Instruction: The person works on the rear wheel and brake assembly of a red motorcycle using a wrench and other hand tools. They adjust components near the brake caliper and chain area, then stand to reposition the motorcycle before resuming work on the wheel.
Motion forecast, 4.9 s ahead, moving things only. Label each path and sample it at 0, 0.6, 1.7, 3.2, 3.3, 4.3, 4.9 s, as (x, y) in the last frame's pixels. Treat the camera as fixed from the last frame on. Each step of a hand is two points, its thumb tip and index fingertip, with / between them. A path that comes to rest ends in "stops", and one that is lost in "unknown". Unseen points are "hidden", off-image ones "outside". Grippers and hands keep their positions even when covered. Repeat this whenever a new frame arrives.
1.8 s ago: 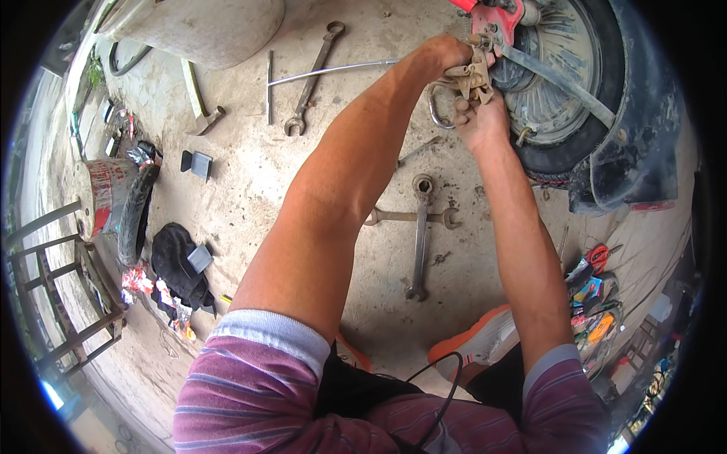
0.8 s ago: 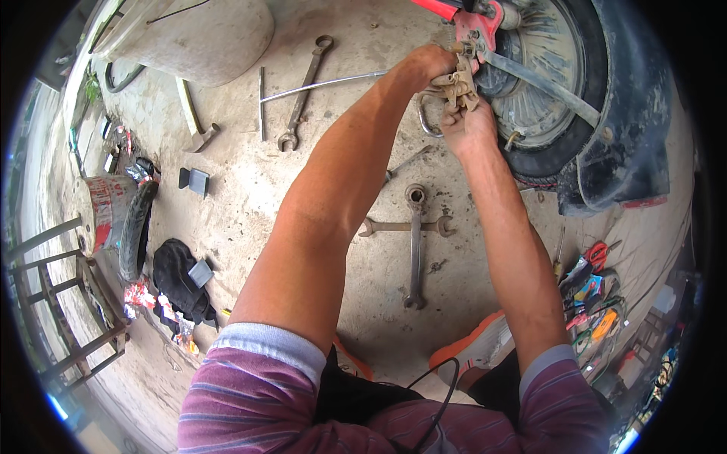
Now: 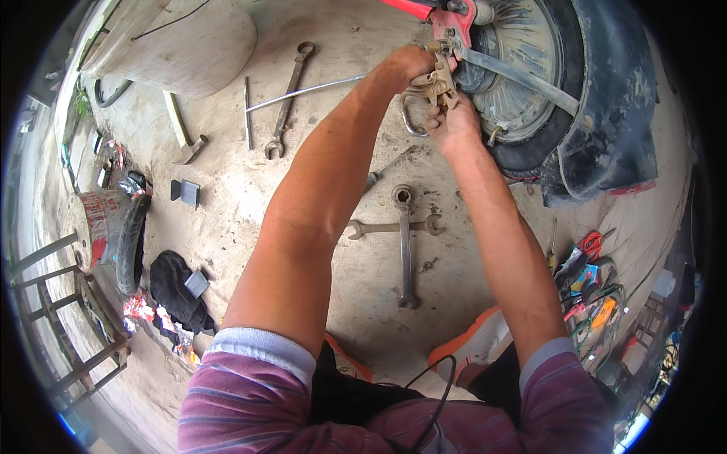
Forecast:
rusty metal stand bracket: (441, 83) (386, 77) (383, 75) (386, 77) (389, 76) (404, 79) (406, 80)
left hand: (435, 62)/(435, 66) (389, 48)/(396, 50) (381, 42)/(389, 48) (390, 46)/(398, 50) (390, 46)/(397, 51) (406, 53)/(408, 58) (405, 52)/(408, 57)
right hand: (447, 90)/(441, 90) (417, 85)/(412, 86) (426, 79)/(417, 78) (410, 88)/(411, 82) (410, 87)/(411, 83) (426, 90)/(420, 95) (426, 89)/(422, 95)

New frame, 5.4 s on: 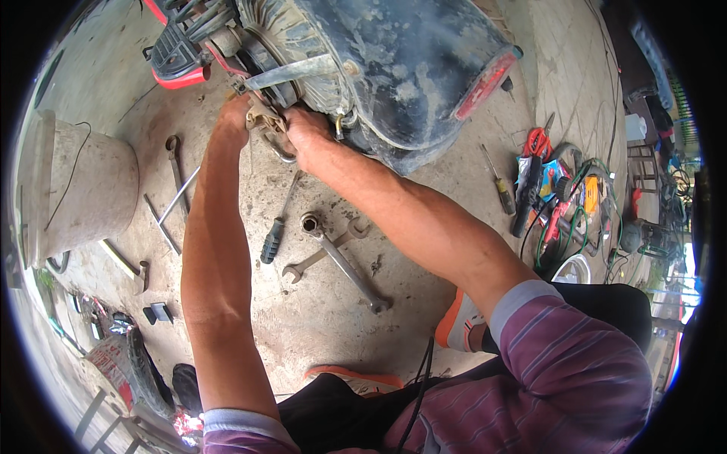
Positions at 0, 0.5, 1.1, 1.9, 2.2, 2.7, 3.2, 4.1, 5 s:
rusty metal stand bracket: (264, 117) (264, 115) (267, 114) (268, 112) (268, 112) (268, 111) (272, 110) (276, 108) (277, 106)
left hand: (254, 89)/(261, 92) (254, 90)/(260, 92) (257, 90)/(262, 94) (259, 89)/(265, 89) (260, 89)/(266, 92) (261, 89)/(264, 84) (261, 90)/(267, 85) (264, 87)/(274, 83) (263, 80)/(274, 83)

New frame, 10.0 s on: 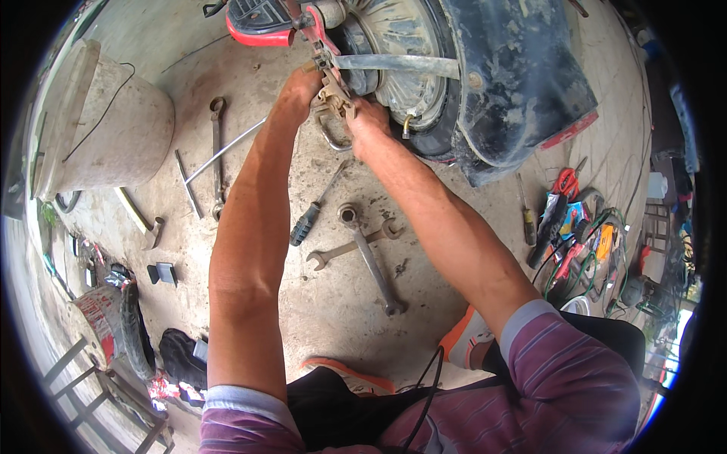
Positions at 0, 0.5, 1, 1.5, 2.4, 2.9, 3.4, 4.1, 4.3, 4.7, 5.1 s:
rusty metal stand bracket: (334, 94) (334, 94) (334, 94) (332, 94) (331, 93) (331, 93) (333, 92) (334, 93) (331, 92) (331, 94) (316, 102)
left hand: (326, 71)/(336, 71) (329, 72)/(338, 72) (328, 73)/(336, 74) (325, 73)/(334, 73) (326, 73)/(333, 74) (327, 71)/(333, 75) (328, 70)/(334, 72) (333, 74)/(337, 77) (331, 72)/(335, 74) (334, 77)/(334, 78) (307, 84)/(310, 81)
right hand: (347, 98)/(346, 103) (345, 98)/(344, 103) (345, 96)/(342, 101) (344, 92)/(341, 99) (343, 96)/(343, 99) (346, 95)/(344, 102) (346, 96)/(343, 100) (346, 97)/(343, 102) (344, 95)/(342, 101) (345, 98)/(342, 104) (334, 102)/(332, 110)

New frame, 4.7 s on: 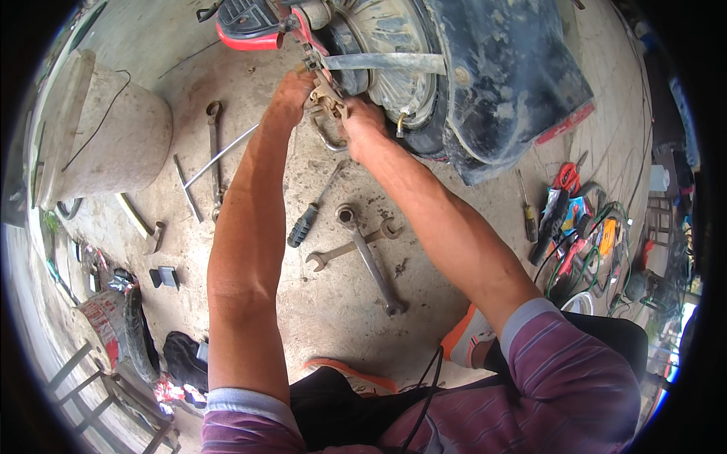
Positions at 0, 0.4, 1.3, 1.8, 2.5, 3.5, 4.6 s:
rusty metal stand bracket: (325, 95) (310, 104) (315, 102) (321, 98) stops
left hand: (327, 79)/(327, 79) (301, 87)/(304, 83) (311, 88)/(312, 83) (315, 85)/(319, 84) (321, 86)/(324, 79) (322, 73)/(326, 76) (320, 73)/(324, 73)

